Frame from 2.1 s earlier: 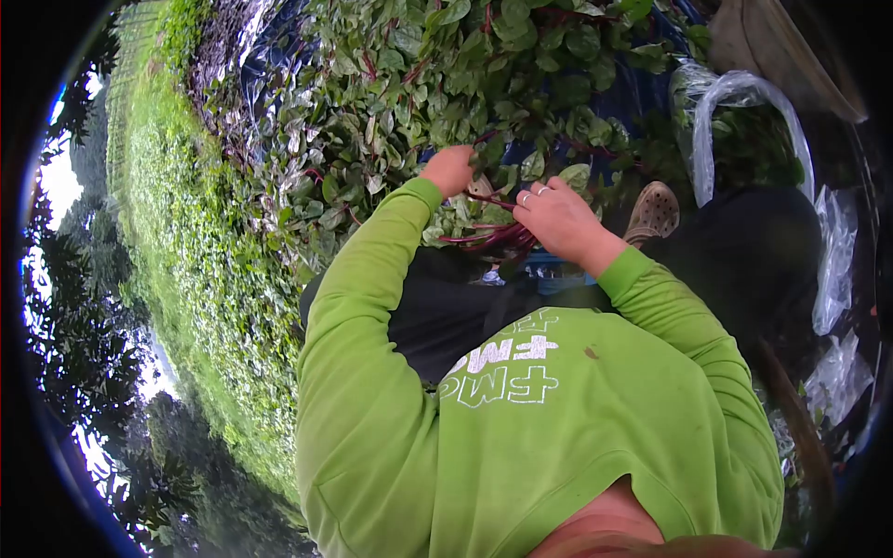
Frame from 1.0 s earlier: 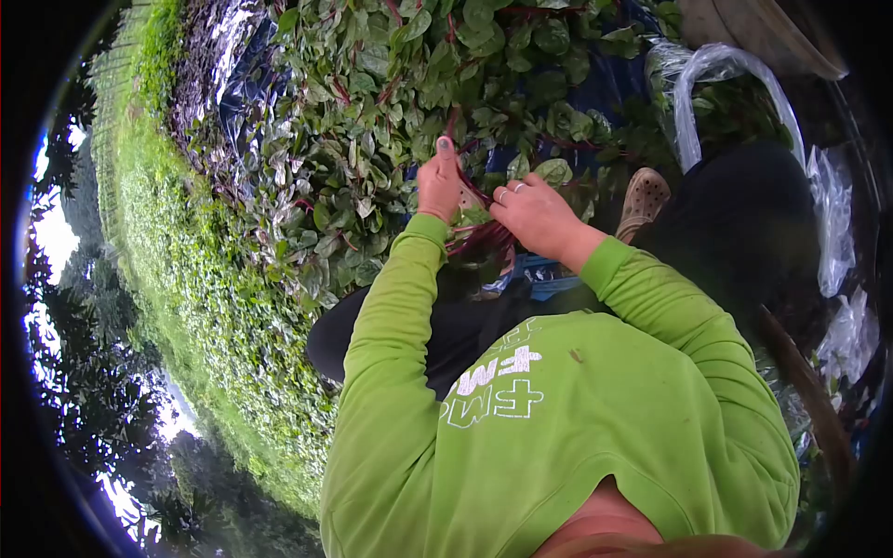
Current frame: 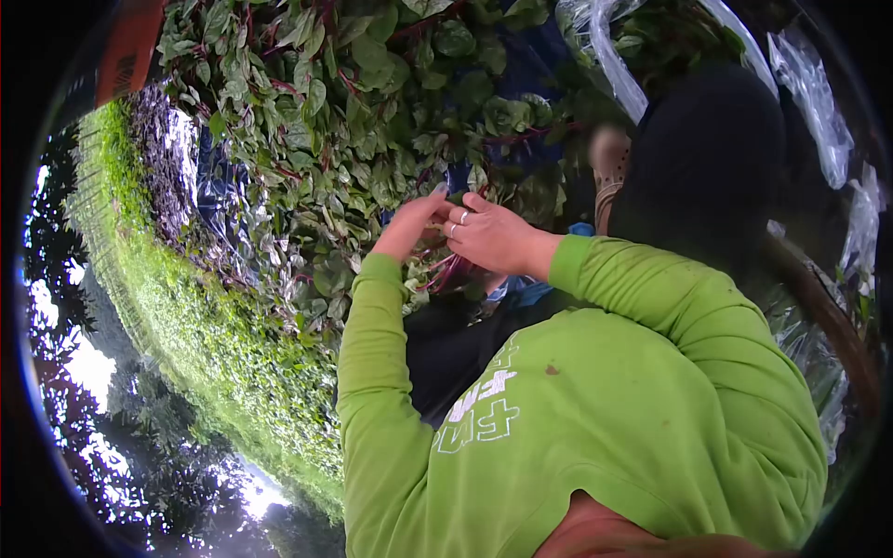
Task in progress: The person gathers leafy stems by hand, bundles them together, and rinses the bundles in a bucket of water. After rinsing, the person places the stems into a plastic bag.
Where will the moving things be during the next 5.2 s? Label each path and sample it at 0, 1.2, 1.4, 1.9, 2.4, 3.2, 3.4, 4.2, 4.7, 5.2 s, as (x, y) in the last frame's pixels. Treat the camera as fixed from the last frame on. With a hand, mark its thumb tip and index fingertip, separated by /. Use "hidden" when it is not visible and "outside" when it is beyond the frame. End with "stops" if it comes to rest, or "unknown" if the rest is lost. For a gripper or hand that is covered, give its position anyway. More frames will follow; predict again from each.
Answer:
bundle of red-stemmed leafy greens: (453, 262) (450, 278) (452, 277) (498, 251) (480, 225) (459, 256) (463, 256) (448, 232) (454, 224) (449, 235)
single red leafy stem: hidden hidden hidden hidden hidden (436, 168) (439, 158) (417, 150) (422, 175) (413, 192)
left hand: (443, 189)/(460, 211) (466, 181)/(471, 171) (330, 211)/(313, 205) (510, 139)/(510, 130) (464, 205)/(468, 196) (428, 173)/(427, 170) (435, 173)/(432, 159) (347, 151)/(370, 134) (333, 188)/(376, 180) (379, 201)/(376, 181)
right hand: (469, 253)/(461, 241) (465, 261)/(461, 251) (469, 266)/(468, 259) (506, 247)/(504, 236) (495, 209)/(491, 200) (485, 242)/(482, 239) (484, 238)/(481, 235) (466, 215)/(463, 211) (477, 206)/(472, 198) (473, 213)/(469, 208)

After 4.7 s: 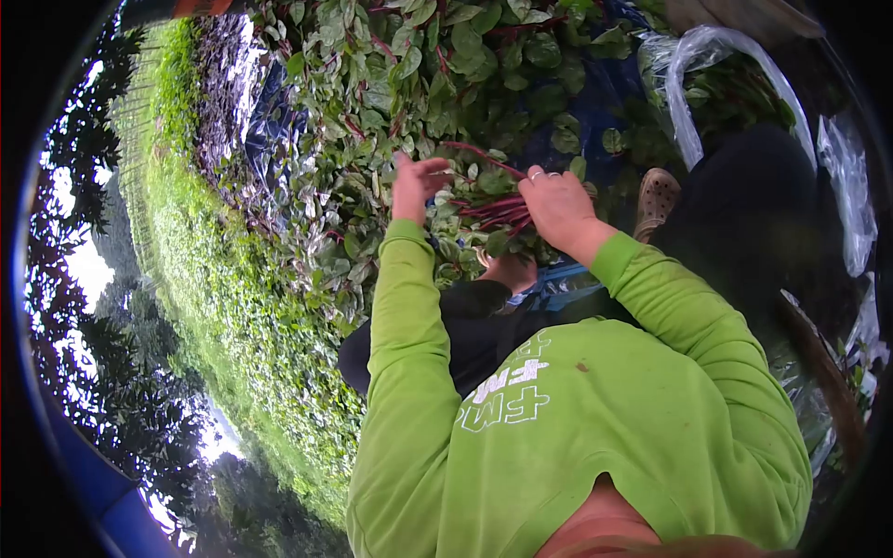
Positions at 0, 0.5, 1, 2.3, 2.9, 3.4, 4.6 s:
bundle of red-stemmed leafy greens: (508, 213) (501, 222) (498, 224) (496, 227) (506, 155) (531, 135) (597, 73)
single red leafy stem: (491, 160) (477, 175) (471, 176) hidden hidden hidden hidden
left hand: (401, 151)/(441, 157) (440, 175)/(443, 157) (465, 205)/(458, 150) (499, 181)/(505, 165) (501, 151)/(488, 69) outside outside
right hand: (534, 202)/(531, 194) (529, 208)/(525, 202) (522, 212)/(519, 207) (512, 215)/(509, 211) (527, 162)/(499, 112) (547, 134)/(546, 132) (618, 72)/(619, 69)

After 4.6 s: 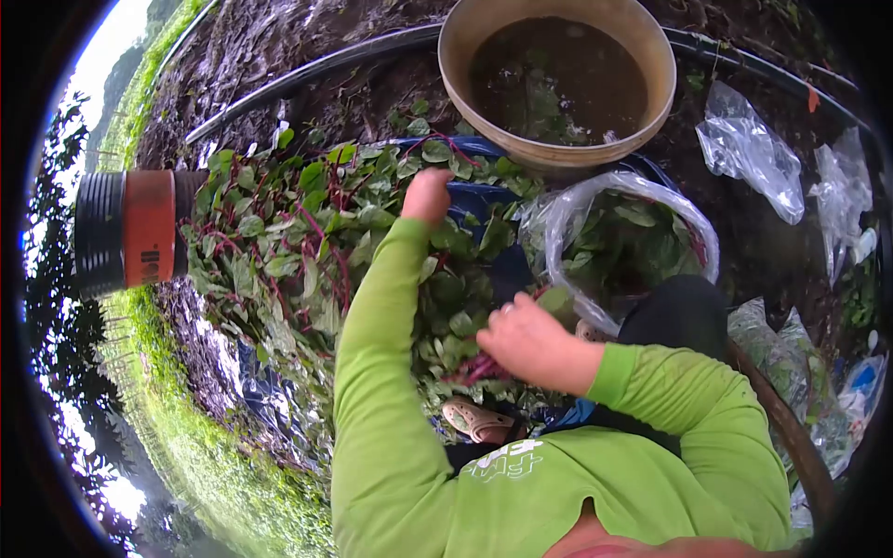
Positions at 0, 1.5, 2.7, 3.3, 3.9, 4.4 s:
bundle of red-stemmed leafy greens: (488, 363) (455, 431) (387, 406) (412, 422) (420, 405) (424, 409)
left hand: (441, 186)/(450, 175) (349, 300)/(320, 294) (348, 397)/(349, 381) (310, 382)/(301, 369) (396, 403)/(395, 394) (370, 349)/(354, 343)
right hand: (503, 348)/(503, 345) (454, 410)/(451, 405) (382, 382)/(377, 379) (408, 403)/(400, 401) (416, 383)/(410, 382) (414, 391)/(410, 388)

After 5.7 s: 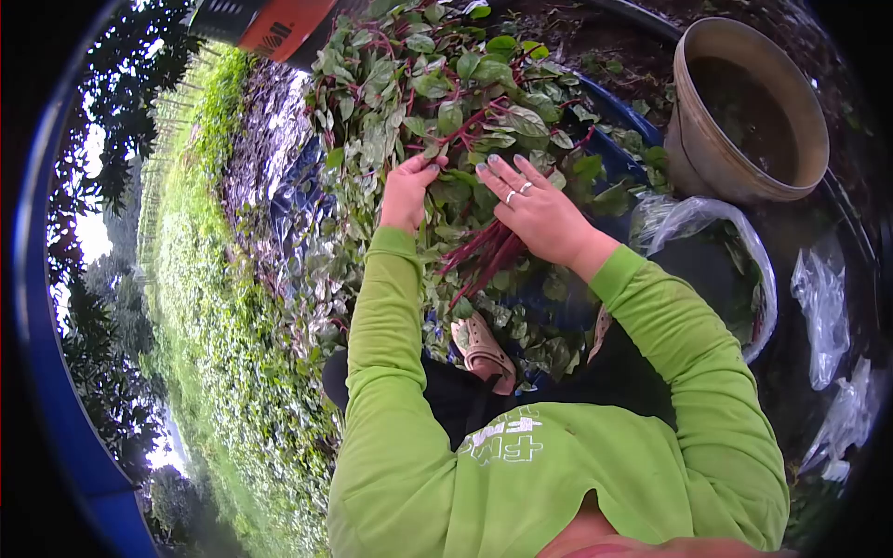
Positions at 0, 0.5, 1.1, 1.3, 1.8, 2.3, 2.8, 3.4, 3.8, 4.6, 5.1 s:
bundle of red-stemmed leafy greens: (500, 244) (494, 269) (498, 274) (500, 264) (503, 252) (522, 271) (529, 269) (520, 311) (534, 318) (552, 318) (549, 303)
left hand: (436, 168)/(441, 154) (461, 241)/(475, 243) (474, 146)/(468, 135) (470, 159)/(463, 143) (517, 277)/(494, 221) (527, 285)/(516, 252) (511, 182)/(513, 172) (478, 185)/(473, 178) (491, 214)/(489, 195) (541, 254)/(546, 237) (535, 288)/(548, 277)
right hand: (510, 220)/(513, 214) (510, 249)/(506, 245) (515, 254)/(503, 246) (516, 243)/(499, 229) (516, 240)/(494, 215) (538, 266)/(530, 253) (551, 251)/(544, 241) (540, 296)/(523, 285) (553, 305)/(546, 298) (578, 308)/(559, 294) (577, 294)/(567, 280)

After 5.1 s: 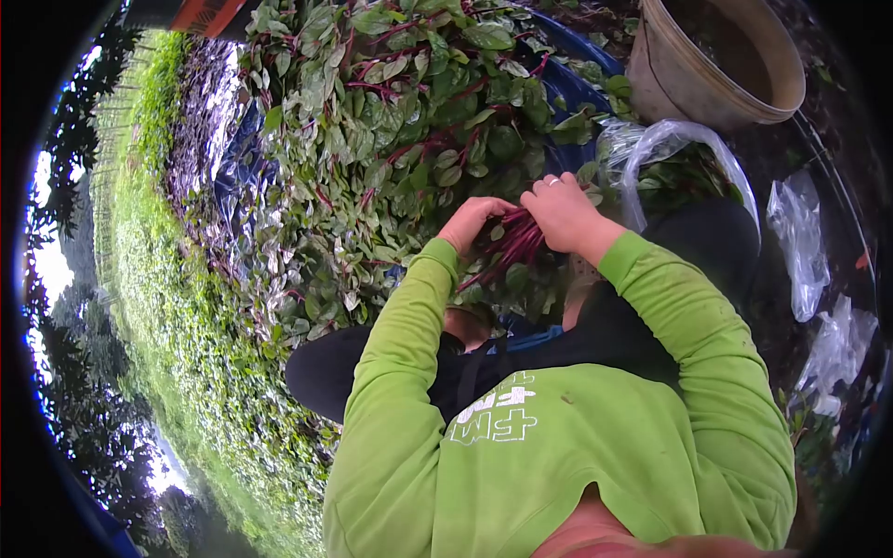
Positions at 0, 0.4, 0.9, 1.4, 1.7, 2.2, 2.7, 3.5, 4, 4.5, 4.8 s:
bundle of red-stemmed leafy greens: (519, 236) (516, 241) (502, 239) (504, 254) (498, 243) (493, 250) (477, 247) (475, 247) (476, 294) (486, 295) (487, 293)
left hand: (501, 221)/(514, 208) (487, 128)/(482, 113) (461, 227)/(475, 211) (490, 142)/(485, 135) (474, 205)/(491, 192) (473, 199)/(475, 191) (438, 164)/(440, 151) (460, 209)/(459, 184) (416, 243)/(421, 234) (414, 260)/(415, 251) (386, 200)/(385, 199)
right hand: (549, 222)/(537, 208) (542, 229)/(528, 215) (530, 227)/(512, 210) (527, 240)/(496, 224) (527, 224)/(488, 201) (523, 231)/(507, 216) (510, 229)/(489, 216) (502, 228)/(481, 213) (512, 281)/(471, 272) (525, 280)/(484, 275) (521, 276)/(482, 271)

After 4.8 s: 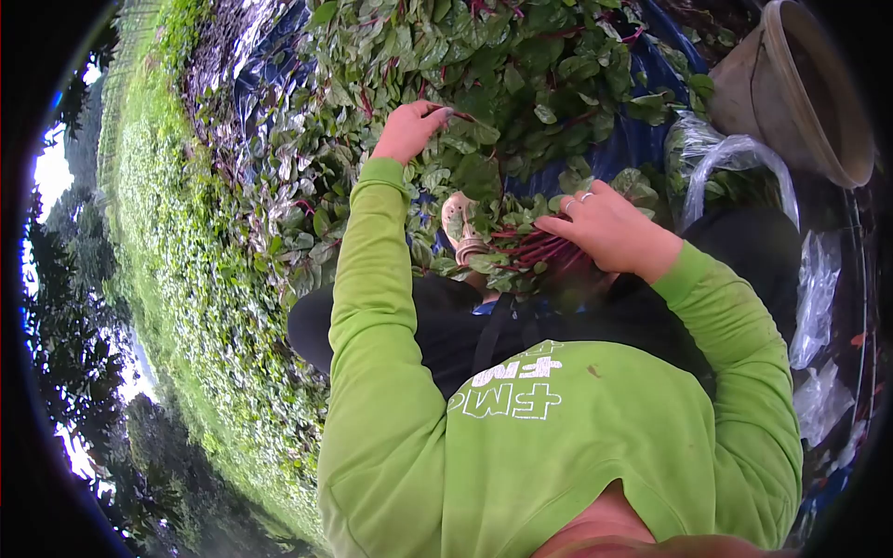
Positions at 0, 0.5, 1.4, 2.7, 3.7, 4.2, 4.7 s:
bundle of red-stemmed leafy greens: (547, 247) (556, 245) (551, 243) (568, 227) (570, 217) (584, 200) (616, 178)
left hand: (446, 118)/(443, 117) (436, 121)/(445, 120) (396, 156)/(393, 155) (543, 117)/(540, 117) (572, 131)/(570, 118) (591, 210)/(588, 144) (622, 210)/(649, 112)
right hand: (587, 239)/(548, 221) (587, 237)/(549, 221) (580, 233)/(543, 219) (598, 217)/(561, 193) (596, 211)/(589, 195) (594, 202)/(591, 183) (632, 194)/(630, 168)

